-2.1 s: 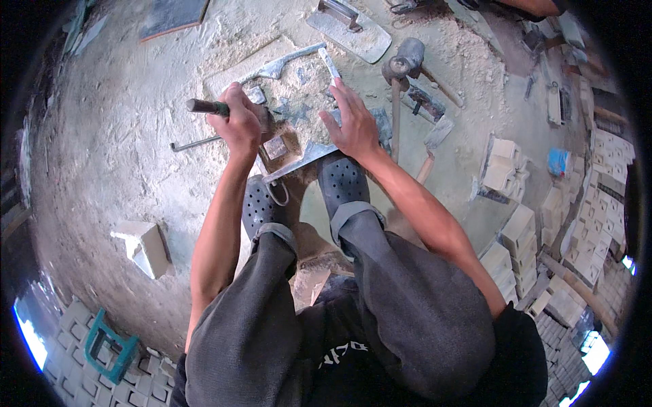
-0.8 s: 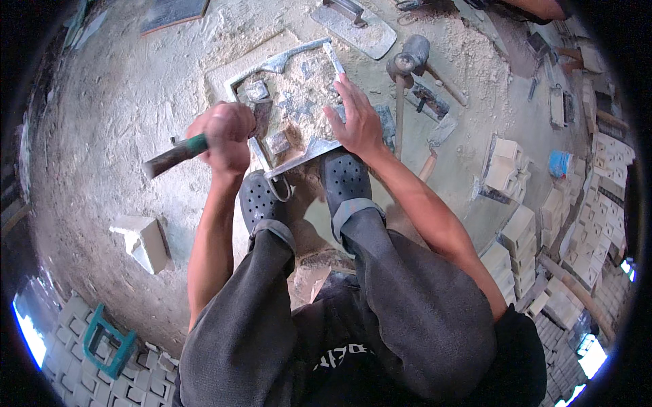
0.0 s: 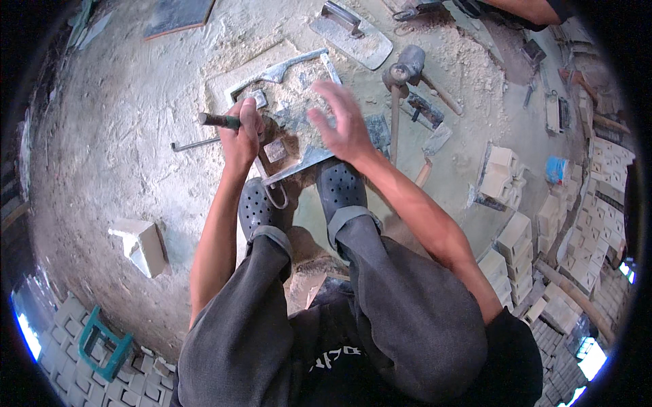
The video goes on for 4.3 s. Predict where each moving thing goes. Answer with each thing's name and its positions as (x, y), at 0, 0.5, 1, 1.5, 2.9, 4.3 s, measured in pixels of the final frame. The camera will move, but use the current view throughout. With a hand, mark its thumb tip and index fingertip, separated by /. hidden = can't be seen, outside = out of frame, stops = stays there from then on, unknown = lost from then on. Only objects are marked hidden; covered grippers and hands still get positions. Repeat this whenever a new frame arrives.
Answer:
metal tamper with green grip: (242, 124) (244, 142) (305, 105) (366, 116) (334, 103) (342, 105)
left hand: (249, 99)/(253, 123) (276, 156)/(261, 134) (300, 166)/(255, 122) (312, 170)/(285, 117) (319, 155)/(294, 107) (292, 146)/(284, 112)
right hand: (306, 119)/(317, 90) (217, 155)/(240, 141) (266, 99)/(275, 119) (342, 95)/(352, 126) (319, 83)/(327, 106) (322, 80)/(327, 108)

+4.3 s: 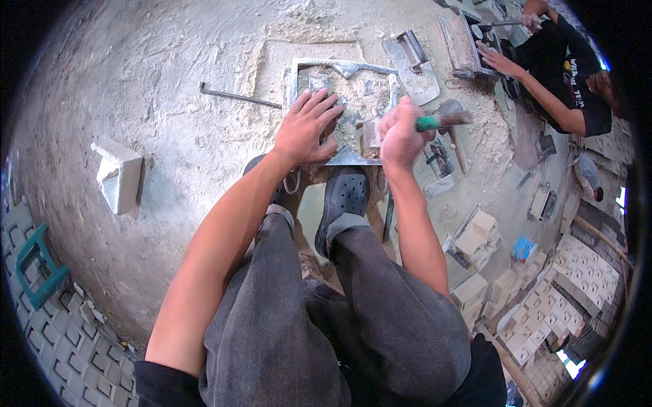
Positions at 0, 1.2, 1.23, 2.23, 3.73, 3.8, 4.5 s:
metal tamper with green grip: (405, 127) (402, 127) (401, 129) (393, 127) (373, 131) (374, 130) (384, 133)
right hand: (401, 98)/(391, 122) (390, 104)/(385, 125) (384, 106)/(379, 125) (387, 106)/(383, 127) (365, 119)/(368, 134) (359, 113)/(363, 127) (372, 111)/(375, 134)

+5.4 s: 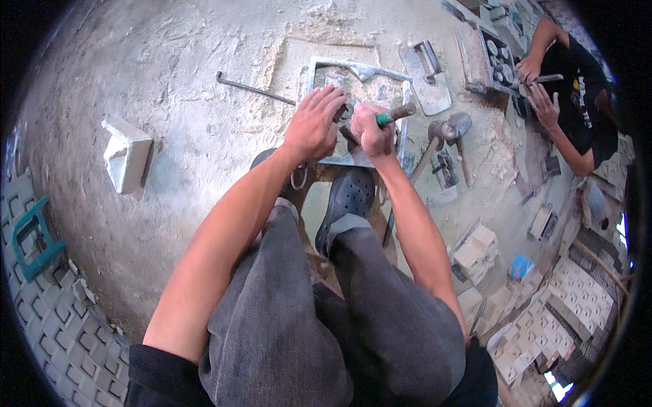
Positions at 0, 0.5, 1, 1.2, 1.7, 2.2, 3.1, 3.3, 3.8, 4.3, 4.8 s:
metal tamper with green grip: (372, 124) (375, 119) (386, 120) (365, 135) (376, 132) (378, 119) (385, 118) (365, 126) (378, 120) (396, 123) (377, 131)
left hand: (333, 120)/(345, 94) (322, 114)/(328, 86) (314, 107)/(314, 80) (317, 108)/(317, 82) (321, 103)/(320, 78) unknown
right hand: (358, 106)/(362, 128) (365, 100)/(365, 121) (380, 93)/(376, 118) (361, 108)/(355, 125) (368, 109)/(363, 127) (363, 94)/(364, 115) (371, 97)/(375, 124) (350, 109)/(353, 128) (370, 103)/(367, 124) (393, 95)/(386, 120) (371, 105)/(359, 123)

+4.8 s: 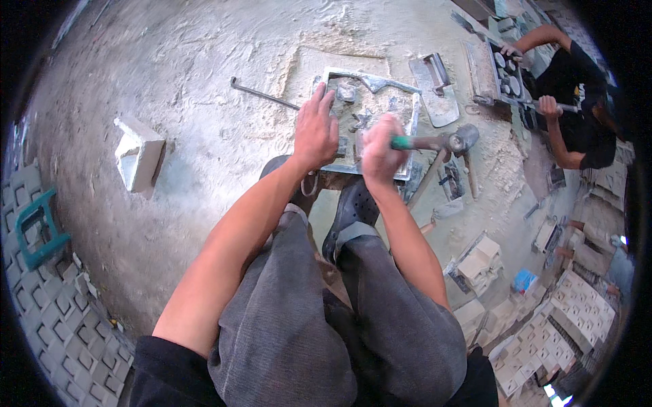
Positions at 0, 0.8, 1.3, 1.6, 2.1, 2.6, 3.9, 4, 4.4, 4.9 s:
metal tamper with green grip: (389, 142) (428, 124) (429, 118) (422, 121) (419, 118) (425, 115) (442, 167) (439, 159) (431, 151) (449, 163)
right hand: (384, 117)/(372, 134) (425, 100)/(422, 121) (426, 92)/(426, 116) (416, 98)/(413, 118) (407, 100)/(412, 121) (414, 95)/(420, 120) (449, 143)/(438, 162) (441, 136)/(433, 158) (430, 130)/(423, 149) (457, 142)/(442, 160)

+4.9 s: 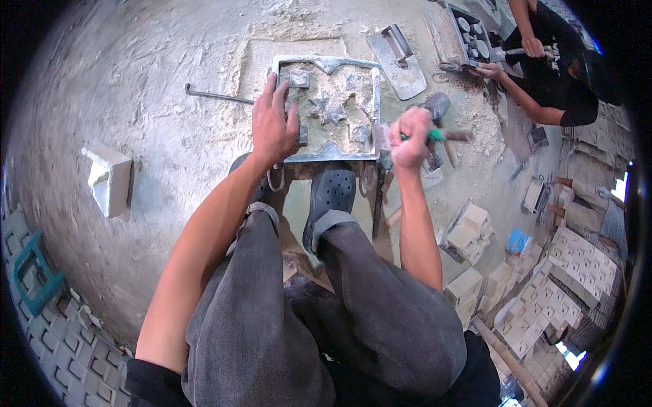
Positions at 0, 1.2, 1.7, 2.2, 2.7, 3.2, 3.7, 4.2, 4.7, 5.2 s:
metal tamper with green grip: (418, 135) (398, 150) (398, 155) (409, 157) (404, 159) (400, 135) (385, 135) (394, 140) (363, 136) (371, 140)
right hand: (423, 112)/(410, 133) (398, 122)/(393, 149) (397, 130)/(393, 153) (414, 131)/(406, 157) (406, 132)/(398, 156) (395, 116)/(399, 139) (387, 106)/(380, 135) (387, 109)/(383, 139) (357, 113)/(360, 138) (364, 115)/(366, 142)

